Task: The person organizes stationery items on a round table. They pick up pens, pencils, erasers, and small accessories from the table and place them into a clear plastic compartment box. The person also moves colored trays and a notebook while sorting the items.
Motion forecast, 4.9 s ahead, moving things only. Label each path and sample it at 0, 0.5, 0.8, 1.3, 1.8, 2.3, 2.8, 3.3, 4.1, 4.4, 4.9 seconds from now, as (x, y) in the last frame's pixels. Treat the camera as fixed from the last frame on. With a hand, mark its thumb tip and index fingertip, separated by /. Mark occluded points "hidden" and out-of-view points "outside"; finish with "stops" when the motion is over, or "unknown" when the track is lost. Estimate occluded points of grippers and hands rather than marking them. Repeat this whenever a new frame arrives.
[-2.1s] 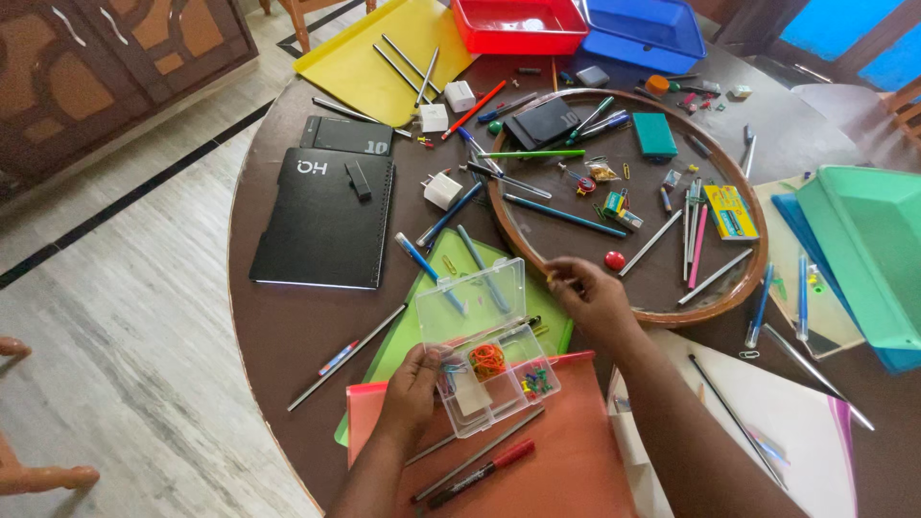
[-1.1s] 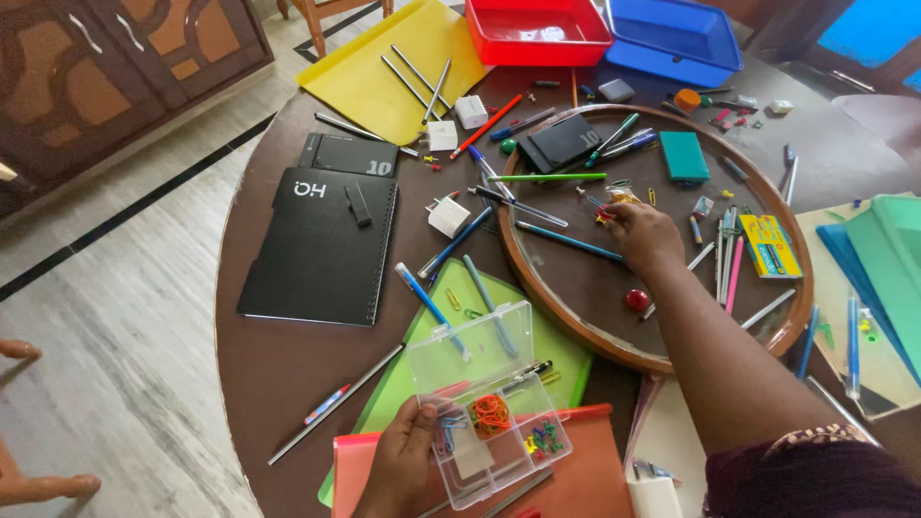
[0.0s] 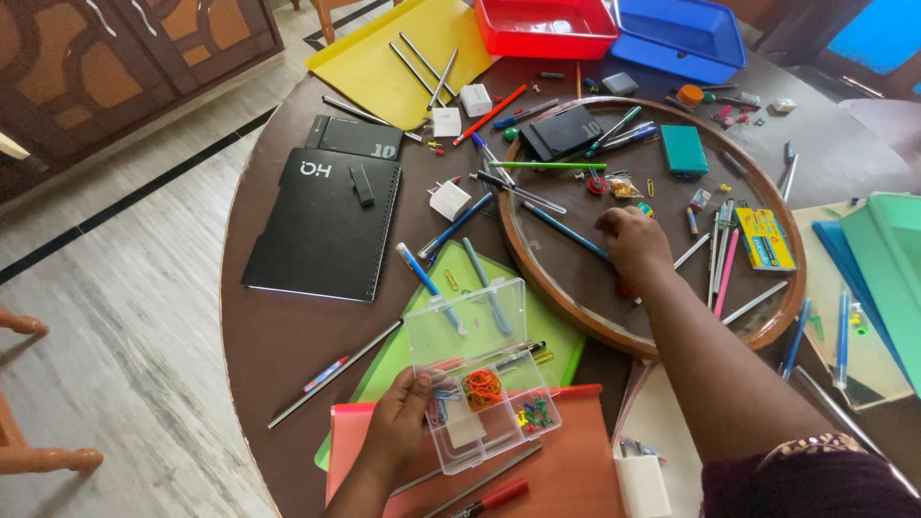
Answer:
right hand: (608, 233)/(598, 228) (638, 234)/(626, 214) (610, 230)/(610, 216) (585, 267)/(585, 267) (606, 352)/(602, 344) (680, 212)/(659, 201) (657, 221)/(662, 209) (623, 184)/(607, 175) (578, 228)/(576, 211) (546, 406)/(542, 385) (667, 456)/(662, 437)

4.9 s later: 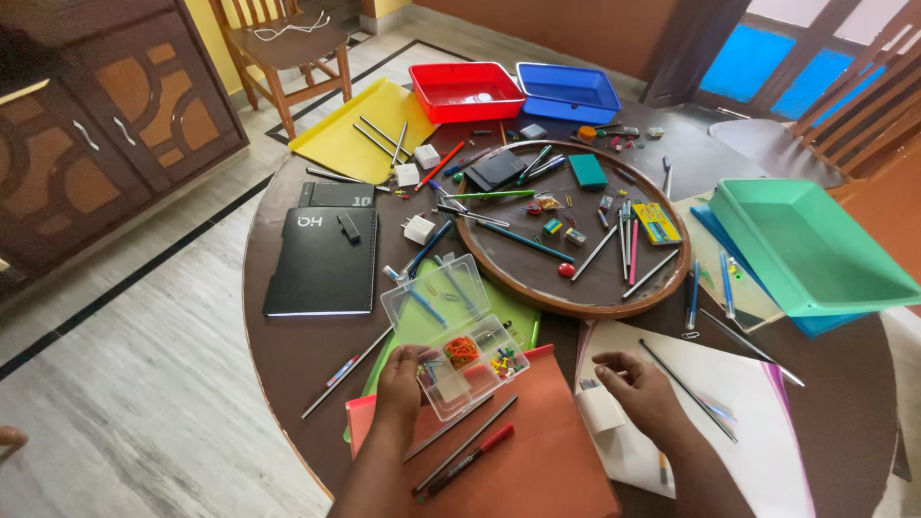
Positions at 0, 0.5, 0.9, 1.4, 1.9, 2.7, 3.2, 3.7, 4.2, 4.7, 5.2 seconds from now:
blue pen: (727, 285) (727, 285) (727, 285) (727, 285) (727, 285) (727, 285) (727, 285) (749, 291) (777, 307) stops
left hand: (408, 349)/(425, 349) (436, 366)/(453, 365) (483, 405)/(496, 401) (477, 454)/(489, 445) (451, 465)/(468, 456) (569, 374)/(577, 373) (598, 389)/(605, 387) (609, 396)/(617, 393) (618, 391)/(627, 390) (626, 385)/(635, 384) (632, 383)/(640, 382)
right hand: (598, 372)/(596, 364) (631, 411)/(633, 381) (681, 486)/(676, 445) (701, 478)/(689, 456) (675, 448)/(666, 436) (754, 406)/(748, 394) (760, 280)/(748, 267) (753, 260)/(745, 258) (760, 246)/(756, 241) (763, 270)/(759, 268) (747, 273)/(747, 267)

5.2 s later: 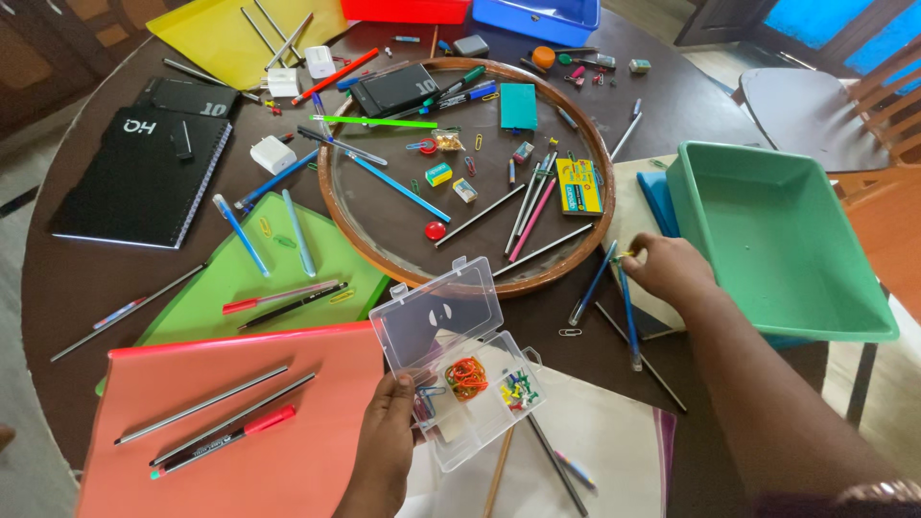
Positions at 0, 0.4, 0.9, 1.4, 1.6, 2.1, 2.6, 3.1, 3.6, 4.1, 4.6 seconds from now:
blue pen: (630, 317) (630, 317) (630, 317) (621, 336) (597, 321) stops
left hand: (404, 379)/(426, 377) (404, 374)/(426, 375) (402, 375)/(430, 377) (403, 377)/(427, 377) (398, 375)/(422, 373) (384, 379)/(411, 380) (249, 431)/(285, 418) outside outside outside outside
right hand: (621, 263)/(629, 254) (535, 392)/(525, 362) (625, 266)/(617, 258) (609, 266)/(618, 259) (621, 247)/(630, 244) (519, 366)/(514, 353) (420, 420)/(387, 421) (172, 433)/(152, 424) (184, 295)/(193, 280) (225, 214)/(250, 209) (237, 208)/(251, 211)

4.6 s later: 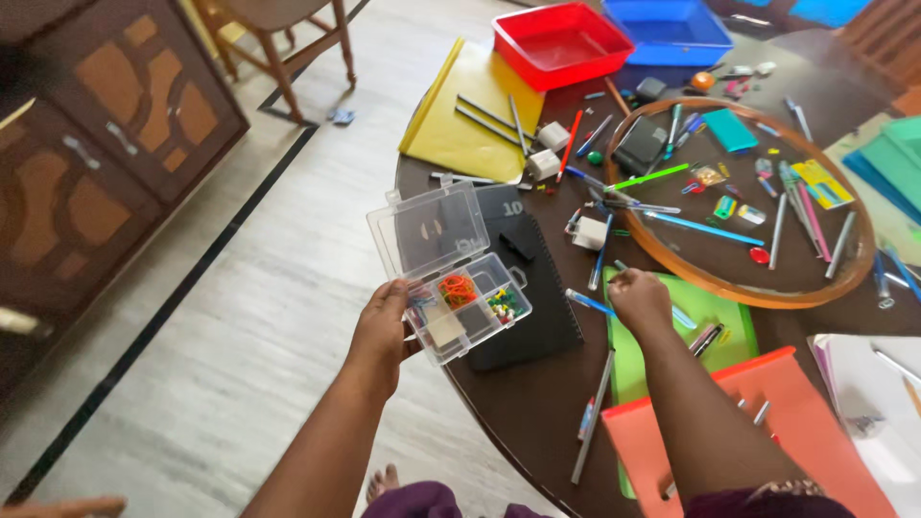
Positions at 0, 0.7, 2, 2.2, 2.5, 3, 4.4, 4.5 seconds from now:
left hand: (400, 285)/(419, 284) (469, 177)/(481, 186) (493, 113)/(499, 126) (492, 115)/(499, 129) (494, 115)/(501, 128) (493, 112)/(501, 126) (494, 105)/(502, 118) (494, 106)/(502, 118)
right hand: (610, 283)/(613, 280) (554, 229)/(551, 224) (554, 181)/(562, 174) (554, 186)/(559, 184) (547, 162)/(554, 160) (550, 143)/(555, 148) (580, 121)/(583, 123) (576, 127)/(583, 125)

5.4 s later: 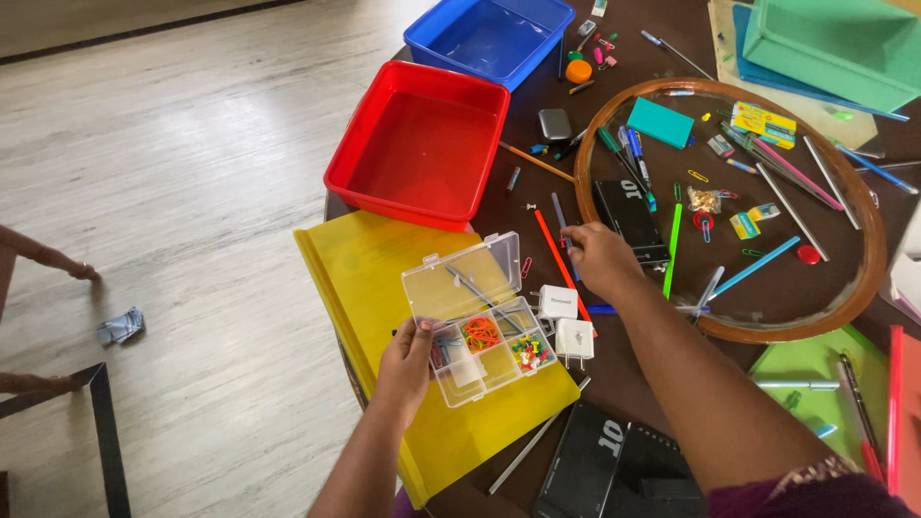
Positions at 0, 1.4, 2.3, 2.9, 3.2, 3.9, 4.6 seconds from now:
left hand: (425, 324)/(443, 323) (424, 319)/(441, 318) (419, 312)/(436, 314) (416, 315)/(433, 317) (434, 318)/(452, 319) (497, 334)/(511, 330) (450, 270)/(464, 272)
right hand: (571, 250)/(564, 232) (538, 202)/(530, 193) (549, 276)/(547, 268) (573, 365)/(542, 352) (586, 390)/(554, 369) (687, 412)/(658, 383) (702, 225)/(692, 208)

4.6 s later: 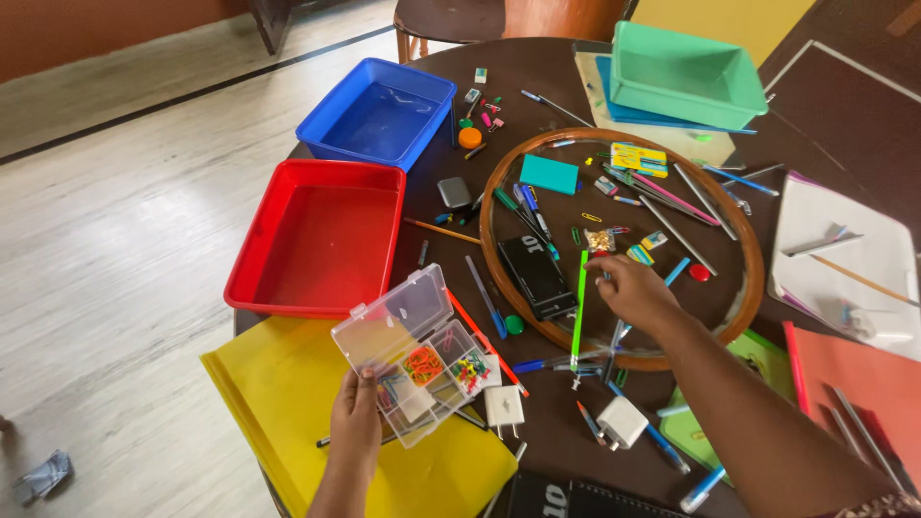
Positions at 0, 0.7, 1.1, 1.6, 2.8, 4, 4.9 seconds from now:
left hand: (366, 371)/(385, 367) (366, 377)/(377, 361) (365, 375)/(376, 359) (357, 359)/(376, 355) (384, 424)/(400, 415) stops
right hand: (599, 282)/(588, 266) (463, 217)/(445, 214) (439, 219)/(440, 209) (458, 271)/(463, 258) (599, 413)/(592, 396) (600, 425)/(613, 395) (597, 391)/(583, 363)

